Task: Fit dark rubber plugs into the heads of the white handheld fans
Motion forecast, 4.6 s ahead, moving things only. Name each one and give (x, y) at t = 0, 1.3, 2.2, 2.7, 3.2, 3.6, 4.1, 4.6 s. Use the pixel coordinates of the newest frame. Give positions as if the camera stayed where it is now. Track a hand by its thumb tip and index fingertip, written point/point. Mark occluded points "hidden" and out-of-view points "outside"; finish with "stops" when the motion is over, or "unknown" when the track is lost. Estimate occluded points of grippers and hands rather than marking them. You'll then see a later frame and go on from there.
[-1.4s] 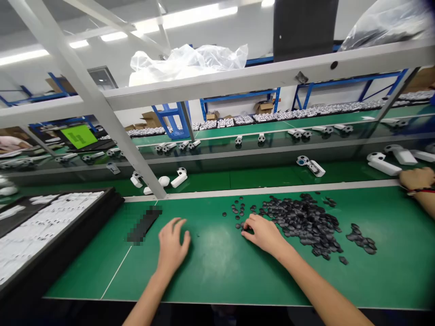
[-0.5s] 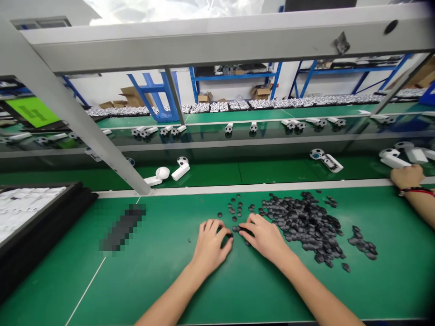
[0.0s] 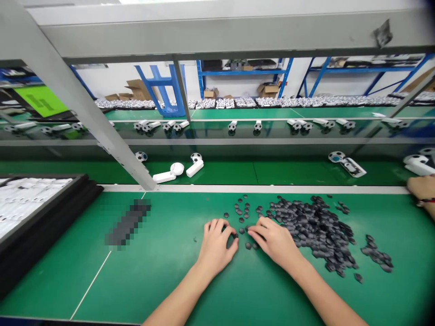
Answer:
left hand: (235, 238)/(235, 235) (233, 268)/(238, 242) (198, 252)/(196, 229) (199, 252)/(196, 229) (199, 251)/(196, 228) (199, 252)/(196, 228) (199, 252)/(198, 229) (237, 249)/(236, 221)
right hand: (251, 232)/(248, 233) (243, 236)/(236, 222) (223, 214)/(224, 199) (253, 209)/(254, 195) (240, 244)/(239, 220) (265, 241)/(268, 218) (251, 199)/(255, 190) (241, 213)/(234, 211)

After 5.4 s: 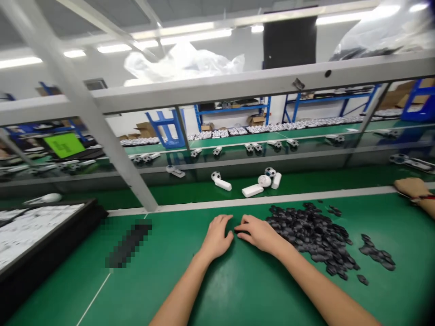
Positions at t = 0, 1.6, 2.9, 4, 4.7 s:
white handheld fan: (175, 171) (206, 167) (230, 195) (205, 208) (203, 205)
left hand: (230, 232)/(234, 217) (206, 174)/(203, 171) (237, 198)/(235, 188) (235, 209)/(233, 202) (231, 201)/(230, 198)
right hand: (239, 233)/(235, 229) (228, 231)/(228, 230) (246, 207)/(245, 212) (236, 209)/(237, 213) (240, 214)/(241, 220)

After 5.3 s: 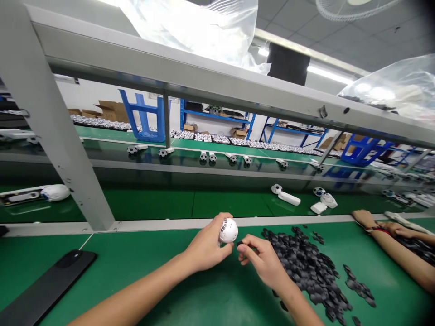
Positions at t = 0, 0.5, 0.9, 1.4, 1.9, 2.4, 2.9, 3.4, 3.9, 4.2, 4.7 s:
white handheld fan: (228, 232) (229, 238) (228, 241) (225, 231) (239, 254) (236, 271) (234, 271) (228, 268) (213, 242) (207, 235) (209, 235)
pile of dark rubber plugs: (306, 267) (306, 267) (306, 267) (306, 267) (306, 267) (306, 267) (299, 262) (293, 260) (302, 264) stops
left hand: (230, 246)/(233, 223) (244, 261)/(237, 230) (242, 258)/(236, 235) (236, 237)/(232, 228) (244, 268)/(248, 239) (241, 310)/(257, 293) (238, 308)/(253, 292) (231, 299)/(240, 272) (225, 261)/(220, 238) (218, 251)/(213, 230) (218, 253)/(214, 233)
right hand: (239, 244)/(239, 255) (233, 249)/(236, 257) (233, 250)/(237, 259) (267, 241)/(263, 243) (379, 244)/(347, 237) (327, 287)/(336, 264) (311, 259)/(306, 247) (322, 250)/(320, 256) (255, 228)/(256, 235) (238, 232)/(235, 238) (249, 235)/(245, 242)

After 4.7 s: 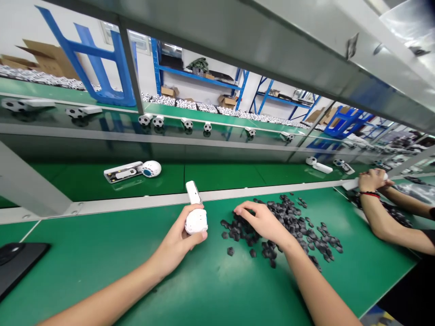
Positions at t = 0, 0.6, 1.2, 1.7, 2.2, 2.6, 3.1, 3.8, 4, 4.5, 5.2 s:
white handheld fan: (196, 213) (192, 218) (187, 223) (190, 225) (191, 227) (185, 227) (194, 232) (176, 222) (179, 223) (189, 227) (198, 226)
left hand: (207, 231)/(202, 209) (209, 234)/(205, 212) (211, 242)/(209, 214) (217, 249)/(210, 218) (217, 246)/(208, 217) (213, 235)/(207, 213) (215, 240)/(212, 219) (214, 248)/(213, 221) (217, 254)/(216, 226) (217, 250)/(216, 229) (209, 232)/(207, 208)
right hand: (240, 208)/(236, 215) (223, 239)/(222, 239) (213, 238)/(212, 243) (209, 240)/(213, 246) (211, 239)/(216, 244) (224, 233)/(220, 237) (234, 252)/(237, 259) (210, 236)/(215, 242) (205, 243)/(216, 248) (205, 242)/(209, 225) (234, 235)/(238, 234)

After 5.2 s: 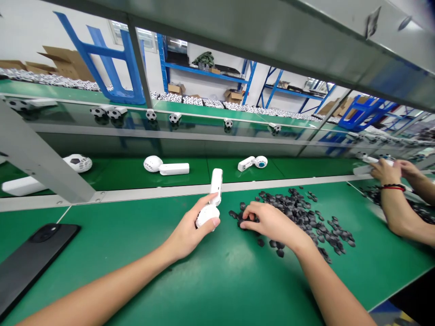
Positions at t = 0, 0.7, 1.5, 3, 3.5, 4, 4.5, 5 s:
white handheld fan: (212, 202) (205, 199) (213, 208) (249, 156) stops
white handheld fan: (166, 167) (166, 167) (166, 167) (235, 166) (256, 199) (216, 219) (208, 236) (211, 239)
left hand: (219, 218)/(217, 198) (220, 223)/(217, 203) (221, 235)/(225, 213) (230, 163)/(227, 158) (244, 196)/(254, 184) (219, 197)/(223, 204) (221, 213)/(213, 194) (215, 208)/(216, 201)
right hand: (242, 224)/(246, 223) (230, 217)/(231, 221) (218, 224)/(225, 227) (245, 212)/(238, 212) (245, 215)/(239, 194) (256, 207)/(238, 204) (243, 226)/(238, 223) (230, 218)/(226, 220)

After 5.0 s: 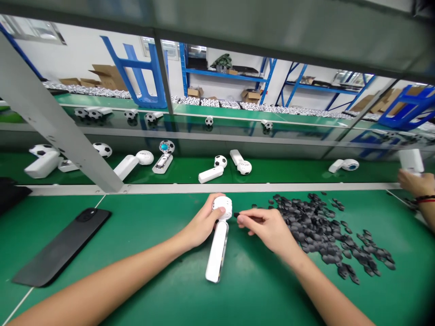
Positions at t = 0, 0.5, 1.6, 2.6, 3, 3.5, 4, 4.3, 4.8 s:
white handheld fan: (219, 235) (219, 239) (220, 241) (232, 221) (227, 216) (230, 224) (223, 212) stops
left hand: (224, 207)/(227, 200) (239, 225)/(229, 204) (240, 223)/(232, 202) (249, 244)/(244, 208) (242, 228)/(236, 207) (230, 239)/(241, 216) (227, 230)/(229, 204) (234, 248)/(231, 208) (237, 242)/(232, 210)
right hand: (240, 218)/(236, 219) (235, 221)/(237, 229) (251, 222)/(249, 225) (235, 231)/(247, 239) (260, 209)/(258, 210) (255, 213)/(250, 213) (240, 228)/(235, 232) (233, 232)/(237, 238) (229, 232)/(239, 239)

